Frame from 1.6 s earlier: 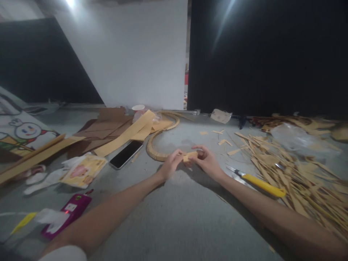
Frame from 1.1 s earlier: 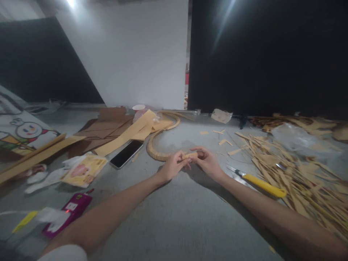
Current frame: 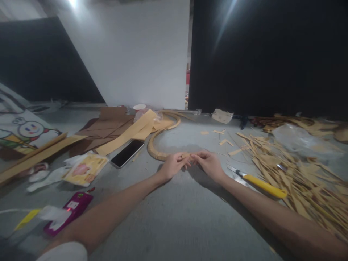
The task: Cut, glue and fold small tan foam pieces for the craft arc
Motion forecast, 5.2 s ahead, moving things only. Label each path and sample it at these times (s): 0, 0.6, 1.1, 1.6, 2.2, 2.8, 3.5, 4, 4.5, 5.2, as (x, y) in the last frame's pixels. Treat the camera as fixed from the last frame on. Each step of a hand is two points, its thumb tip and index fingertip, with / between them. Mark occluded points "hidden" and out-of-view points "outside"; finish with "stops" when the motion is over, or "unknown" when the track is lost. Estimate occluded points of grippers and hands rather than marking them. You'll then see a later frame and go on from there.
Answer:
small tan foam piece: (186, 156) (189, 155) (189, 155) (194, 158) (194, 158) (195, 158) (196, 158) (195, 158) (194, 162) (194, 162)
left hand: (191, 157)/(190, 160) (190, 156)/(187, 163) (188, 157)/(189, 154) (195, 172)/(197, 166) (192, 169)/(198, 165) (192, 169)/(199, 164) (194, 170)/(199, 162) (192, 169)/(199, 162) (187, 165)/(196, 163) (187, 166)/(196, 167)
right hand: (191, 154)/(193, 161) (188, 157)/(190, 165) (193, 153)/(197, 161) (197, 159)/(196, 158) (197, 159)/(198, 160) (203, 163)/(196, 165) (203, 167)/(196, 166) (203, 167)/(197, 167) (193, 170)/(195, 162) (200, 162)/(200, 166)

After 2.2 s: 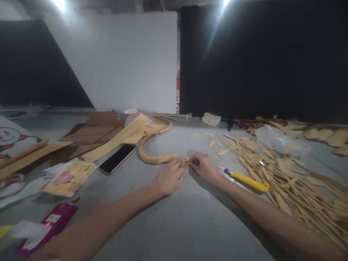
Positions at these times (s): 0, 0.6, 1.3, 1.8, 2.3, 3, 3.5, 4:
right hand: (189, 162)/(190, 162) (195, 165)/(189, 167) (195, 169)/(188, 169) (195, 169)/(190, 169) (186, 172)/(187, 165) (192, 165)/(192, 168) stops

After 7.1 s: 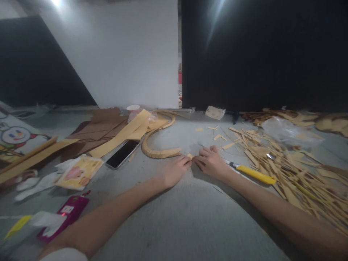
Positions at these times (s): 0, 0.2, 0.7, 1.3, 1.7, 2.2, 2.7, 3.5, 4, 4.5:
small tan foam piece: (190, 157) (192, 158) (193, 158) (195, 164) stops
right hand: (195, 159)/(195, 162) (197, 160)/(202, 169) (195, 160)/(199, 169) (196, 152)/(198, 160) (195, 159)/(198, 163) (195, 158)/(196, 164) (197, 164)/(196, 167) (197, 162)/(195, 166) (196, 163)/(197, 167) (197, 163)/(199, 168)

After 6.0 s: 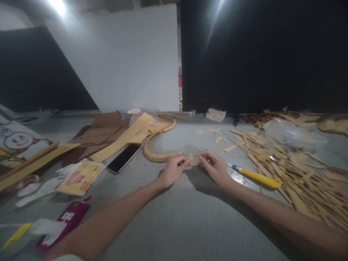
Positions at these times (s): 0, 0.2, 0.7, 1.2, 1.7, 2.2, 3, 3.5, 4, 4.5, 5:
curved tan foam arc: (152, 157) (152, 157) (152, 157) (152, 157) (152, 157) (152, 157) (152, 157) (157, 155) stops
left hand: (191, 160)/(190, 167) (192, 161)/(189, 168) (191, 163)/(190, 170) (189, 155)/(190, 162) (188, 156)/(187, 163) (191, 159)/(188, 169) (179, 160)/(180, 154) (185, 159)/(190, 157) (187, 162)/(190, 162) (190, 164)/(194, 157) (188, 160)/(190, 155)
right hand: (199, 157)/(196, 160) (197, 162)/(193, 164) (196, 161)/(194, 166) (195, 161)/(188, 162) (197, 158)/(194, 161) (193, 162)/(197, 168) (195, 157)/(197, 163) (196, 155)/(197, 160) (193, 160)/(194, 161) stops

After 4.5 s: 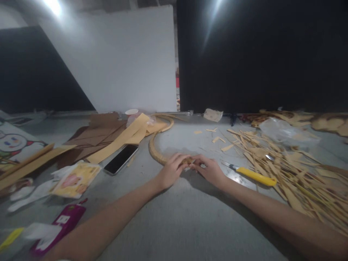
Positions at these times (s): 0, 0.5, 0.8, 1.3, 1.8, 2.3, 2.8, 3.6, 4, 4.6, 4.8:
left hand: (187, 164)/(192, 157) (186, 160)/(187, 155) (186, 162)/(188, 157) (187, 165)/(190, 160) (189, 167)/(191, 163) (188, 167)/(191, 163) (188, 167)/(192, 160) (185, 161)/(188, 151) (182, 160)/(190, 153) (186, 164)/(193, 157) (187, 167)/(195, 160)
right hand: (191, 164)/(191, 161) (191, 163)/(192, 162) (190, 165)/(190, 169) (190, 162)/(188, 165) (192, 160)/(193, 162) (189, 164)/(189, 169) (191, 165)/(192, 170) (194, 157)/(195, 161) (193, 160)/(193, 160) (192, 162)/(189, 163) (193, 161)/(193, 165)

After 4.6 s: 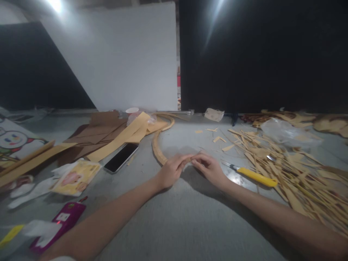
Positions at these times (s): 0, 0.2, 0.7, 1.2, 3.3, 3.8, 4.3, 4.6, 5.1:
small tan foam piece: (191, 158) (192, 160) (192, 161) (191, 161) (191, 156) (194, 163) (194, 142) (194, 131) (194, 131)
curved tan foam arc: (161, 158) (162, 159) (161, 158) (161, 158) (172, 164) (176, 168) (168, 148) stops
short wide tan foam strip: (139, 134) (139, 134) (139, 134) (139, 134) hidden (159, 128) (179, 159) (187, 169) (204, 182)
right hand: (192, 161)/(189, 162) (194, 160)/(194, 164) (194, 161)/(191, 160) (193, 162)/(190, 161) (193, 156)/(192, 159) (191, 162)/(188, 151) (188, 142)/(183, 143) (211, 134)/(197, 147) (213, 151)/(217, 159)

